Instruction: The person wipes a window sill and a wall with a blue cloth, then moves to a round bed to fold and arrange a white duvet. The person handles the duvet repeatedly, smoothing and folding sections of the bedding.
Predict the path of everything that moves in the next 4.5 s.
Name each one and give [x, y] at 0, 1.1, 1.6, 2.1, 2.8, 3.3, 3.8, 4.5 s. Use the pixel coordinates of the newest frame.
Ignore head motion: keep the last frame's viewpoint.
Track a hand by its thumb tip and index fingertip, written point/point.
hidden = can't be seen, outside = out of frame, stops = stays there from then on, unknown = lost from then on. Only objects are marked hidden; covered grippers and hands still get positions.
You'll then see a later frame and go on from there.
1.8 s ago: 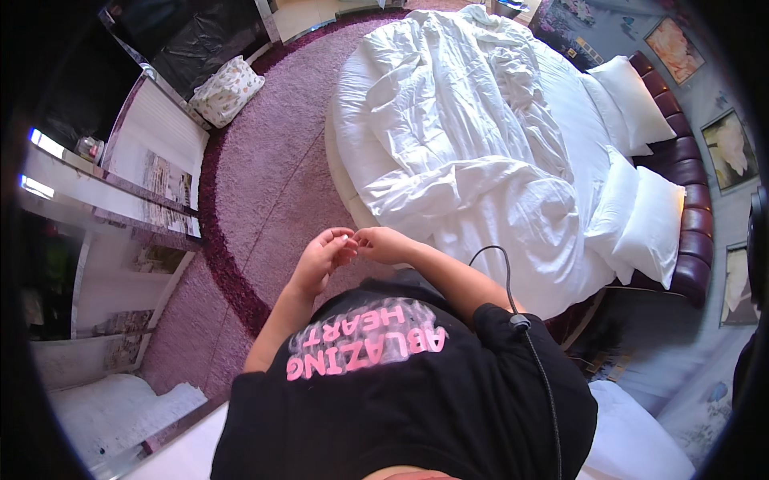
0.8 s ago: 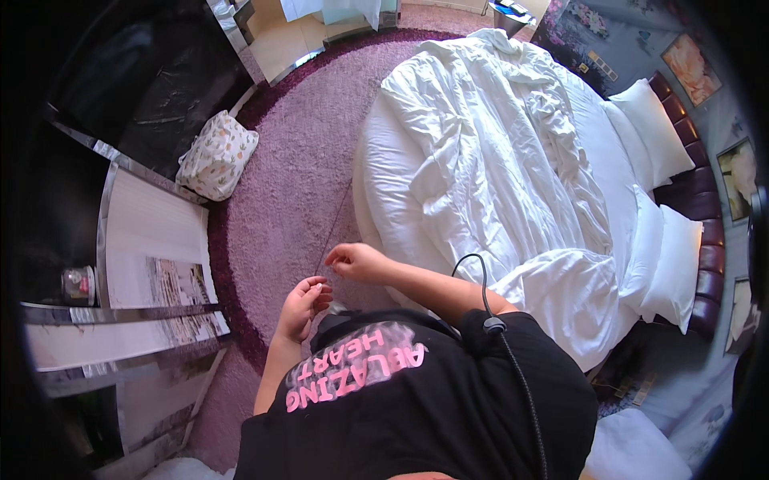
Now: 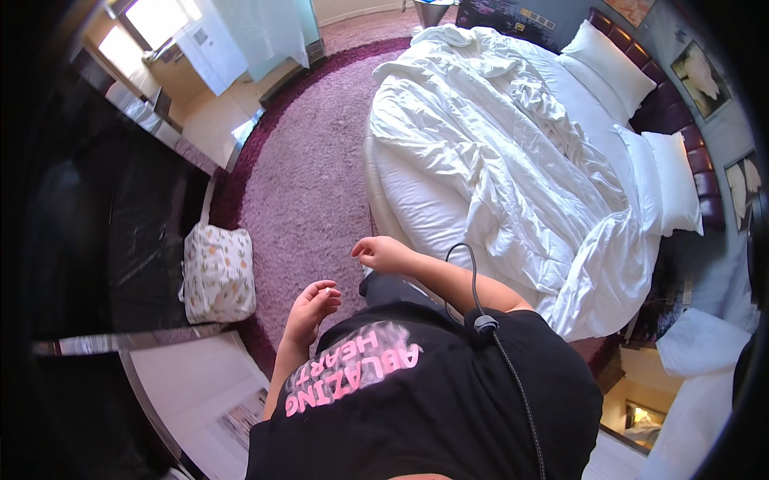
white duvet: [511, 168] [511, 168] [511, 168] [511, 168] [474, 150] [476, 134] [472, 148] [481, 134]
left hand: [325, 289]/[332, 283] [288, 66]/[294, 67] [338, 40]/[342, 44] [384, 50]/[385, 54] [391, 53]/[404, 54] [427, 51]/[435, 39] [390, 48]/[390, 54] [425, 36]/[426, 42]
right hand: [361, 258]/[355, 255] [304, 66]/[304, 66] [352, 43]/[353, 45] [388, 60]/[391, 65] [402, 80]/[402, 86] [390, 58]/[401, 64] [395, 62]/[394, 79] [422, 38]/[434, 29]

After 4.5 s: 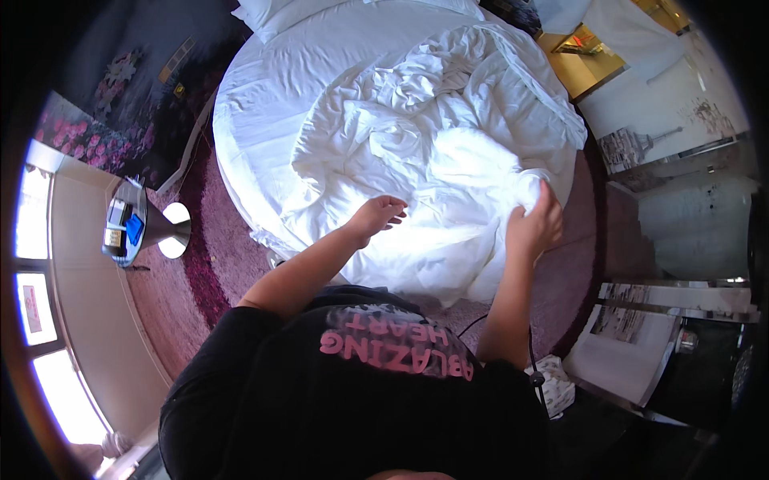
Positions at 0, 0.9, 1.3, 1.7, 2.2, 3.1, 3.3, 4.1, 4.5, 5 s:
white duvet: [427, 162] [438, 128] [438, 128] [438, 128] [441, 96] [425, 83] [405, 74] [414, 84] [426, 96] [421, 80]
left hand: [403, 208]/[406, 208] [271, 156]/[279, 160] [311, 113]/[317, 117] [357, 108]/[359, 114] [366, 97]/[362, 74] [290, 41]/[305, 32] [269, 33]/[271, 30] [291, 61]/[299, 61] [313, 115]/[314, 119] [284, 94]/[296, 91]
right hand: [521, 207]/[538, 186] [289, 168]/[294, 154] [339, 120]/[344, 109] [373, 113]/[380, 105] [392, 79]/[392, 82] [357, 89]/[366, 83] [349, 59]/[344, 56] [325, 115]/[330, 110] [369, 78]/[390, 71] [335, 51]/[339, 52]

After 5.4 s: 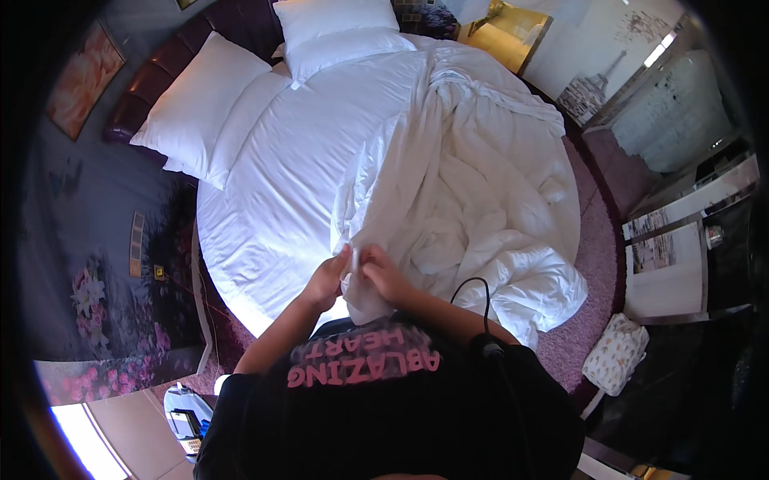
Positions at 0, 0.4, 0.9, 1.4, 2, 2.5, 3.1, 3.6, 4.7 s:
white duvet: [451, 198] [452, 205] [444, 207] [441, 208] [429, 203] [424, 201] [420, 201] [426, 194] [416, 193]
left hand: [348, 248]/[366, 257] [351, 253]/[375, 265] [351, 257]/[366, 261] [336, 246]/[353, 248] [375, 273]/[373, 259] [385, 266]/[362, 210] [404, 266]/[410, 249] [379, 272]/[370, 249] [321, 247]/[364, 255]
right hand: [359, 264]/[361, 265] [375, 256]/[373, 258] [368, 266]/[366, 262] [378, 263]/[380, 259] [424, 221]/[406, 215] [391, 269]/[395, 246] [383, 266]/[373, 259] [436, 232]/[406, 224] [373, 253]/[364, 258]

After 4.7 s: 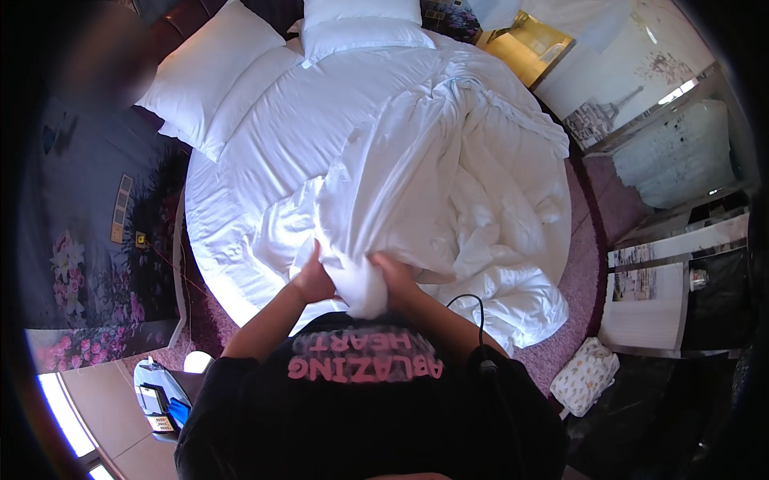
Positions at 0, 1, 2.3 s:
white duvet: [421, 198] [403, 210] [390, 228]
left hand: [314, 239]/[357, 253] [330, 302]/[342, 256] [248, 291]/[257, 275]
right hand: [369, 255]/[359, 259] [330, 294]/[331, 285] [291, 323]/[283, 310]

